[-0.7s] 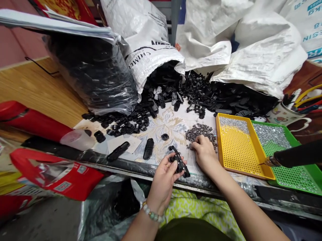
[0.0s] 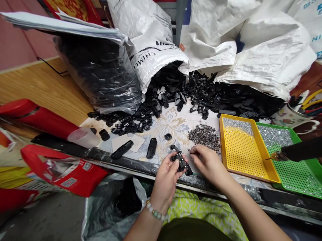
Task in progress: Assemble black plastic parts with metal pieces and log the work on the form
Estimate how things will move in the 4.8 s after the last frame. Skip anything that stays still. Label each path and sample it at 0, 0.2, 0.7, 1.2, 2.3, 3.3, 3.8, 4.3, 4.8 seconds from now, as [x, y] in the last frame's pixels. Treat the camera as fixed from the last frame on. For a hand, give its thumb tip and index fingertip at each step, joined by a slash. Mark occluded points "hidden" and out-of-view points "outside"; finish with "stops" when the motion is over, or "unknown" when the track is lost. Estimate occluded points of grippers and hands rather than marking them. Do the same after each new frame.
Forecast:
black plastic chassis with wheels: [181, 160] [181, 159] [183, 158] [188, 162] [206, 161] [207, 164] [204, 163] [201, 163] [203, 166]
oblong black plastic cover: [151, 148] [151, 148] [151, 148] [151, 148] [151, 148] [190, 161] [192, 161] [195, 162] [198, 164]
small round black plastic cap: [168, 137] [168, 137] [168, 137] [168, 137] [177, 152] [176, 146] stops
left hand: [178, 159]/[177, 154] [179, 159]/[177, 153] [183, 159]/[179, 155] [187, 162]/[185, 152] [180, 154]/[182, 146] [188, 157]/[187, 146] [194, 158]/[189, 145] [197, 163]/[193, 149] [199, 167]/[197, 153]
right hand: [193, 155]/[190, 156] [195, 165]/[192, 168] [194, 167]/[189, 168] [194, 162]/[192, 165] [206, 160]/[205, 160] [206, 164]/[205, 164] [203, 164]/[202, 163] [200, 165]/[199, 163] [201, 161]/[201, 161]

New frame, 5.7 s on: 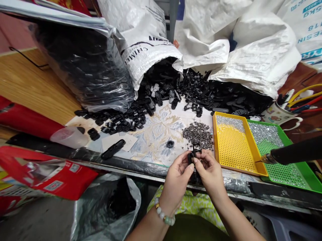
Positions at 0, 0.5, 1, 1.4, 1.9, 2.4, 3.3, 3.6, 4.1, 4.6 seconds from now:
black plastic chassis with wheels: [195, 164] [190, 161] [180, 156] [177, 155] [151, 160] [169, 161] [189, 171] [189, 175] [184, 169] [186, 170]
oblong black plastic cover: [191, 161] [187, 160] [179, 155] [175, 155] [150, 161] [167, 161] [187, 169] [187, 172] [181, 168] [183, 169]
left hand: [194, 164]/[191, 152] [188, 160]/[186, 147] [181, 153]/[179, 145] [179, 153]/[176, 146] [155, 157]/[153, 152] [169, 156]/[168, 150] [188, 167]/[192, 151] [192, 172]/[189, 149] [187, 165]/[187, 152] [186, 174]/[182, 149]
right hand: [195, 159]/[195, 159] [190, 159]/[193, 162] [185, 165]/[183, 157] [188, 173]/[179, 165] [174, 169]/[169, 162] [197, 115]/[200, 113] [193, 151]/[184, 156] [187, 158]/[178, 162] [190, 152]/[183, 152] [185, 164]/[185, 163]

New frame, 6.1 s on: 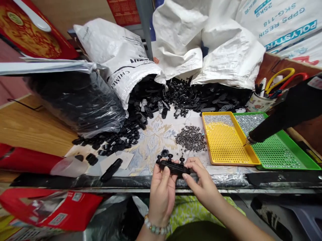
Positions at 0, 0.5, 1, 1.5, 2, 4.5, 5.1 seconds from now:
black plastic chassis with wheels: [173, 165] [174, 167] [177, 168] [203, 170] [204, 167] hidden [205, 168]
oblong black plastic cover: [173, 168] [174, 170] [177, 171] [202, 170] [204, 167] hidden [204, 168]
black electric screwdriver: [287, 112] [287, 112] [287, 112] [297, 108] [266, 96] outside [239, 101]
left hand: [168, 166]/[167, 161] [165, 166]/[166, 163] [182, 173]/[172, 163] [206, 167]/[201, 159] [208, 163]/[204, 159] unknown
right hand: [185, 175]/[183, 172] [186, 174]/[184, 172] [189, 173]/[187, 171] [264, 115]/[263, 109] [239, 105]/[238, 101] [302, 113]/[306, 112] [226, 102]/[223, 100]

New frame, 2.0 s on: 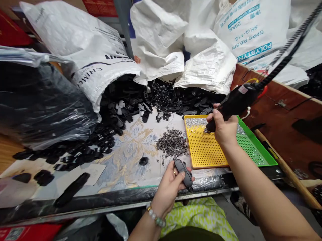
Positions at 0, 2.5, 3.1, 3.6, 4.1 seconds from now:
black electric screwdriver: [234, 104] [299, 113] [212, 108] [214, 109] [209, 110]
right hand: [214, 111]/[214, 107] [263, 118]/[266, 118] [202, 108]/[200, 106] [205, 109]/[202, 107] [200, 110]/[199, 107]

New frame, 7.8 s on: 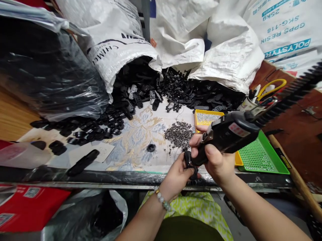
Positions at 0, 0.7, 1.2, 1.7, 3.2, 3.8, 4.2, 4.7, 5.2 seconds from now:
black plastic chassis with wheels: [191, 166] [190, 167] [189, 164] [189, 163] [189, 162] [172, 152] [127, 150] [137, 162] [165, 159]
oblong black plastic cover: [189, 164] [189, 166] [188, 164] [188, 162] [188, 160] [171, 151] [126, 150] [138, 162] [163, 160]
small round black plastic cap: [151, 148] [151, 148] [151, 148] [151, 148] [151, 148] [151, 148] [151, 148] [155, 149] [171, 160]
black electric screwdriver: [226, 136] [244, 114] [253, 103] [221, 103] [248, 160] [240, 165] [246, 123] stops
left hand: [199, 169]/[195, 153] [197, 169]/[193, 154] [195, 169]/[190, 151] [194, 167]/[190, 152] [196, 165]/[194, 153] [182, 155]/[180, 150] [134, 153]/[131, 142] [137, 167]/[133, 148] [170, 172]/[156, 148]

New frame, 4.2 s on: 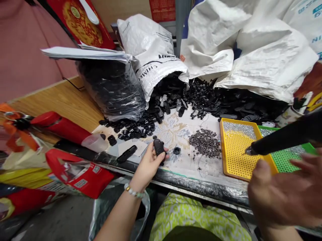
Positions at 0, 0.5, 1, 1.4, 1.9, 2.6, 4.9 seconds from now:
black plastic chassis with wheels: [160, 149] [167, 160] [191, 162] [197, 162] [196, 165] [198, 164] [224, 180]
oblong black plastic cover: [159, 148] [167, 160] [189, 162] [195, 163] [194, 166] [196, 165] [223, 179]
small round black plastic cap: [177, 151] [181, 151] [197, 164] [201, 165] [200, 167] [203, 168] [223, 181]
left hand: [166, 151]/[163, 142] [167, 164]/[164, 148] [196, 175]/[183, 151] [200, 175]/[191, 152] [197, 180]/[188, 152] [200, 180]/[193, 155] [233, 186]/[224, 168]

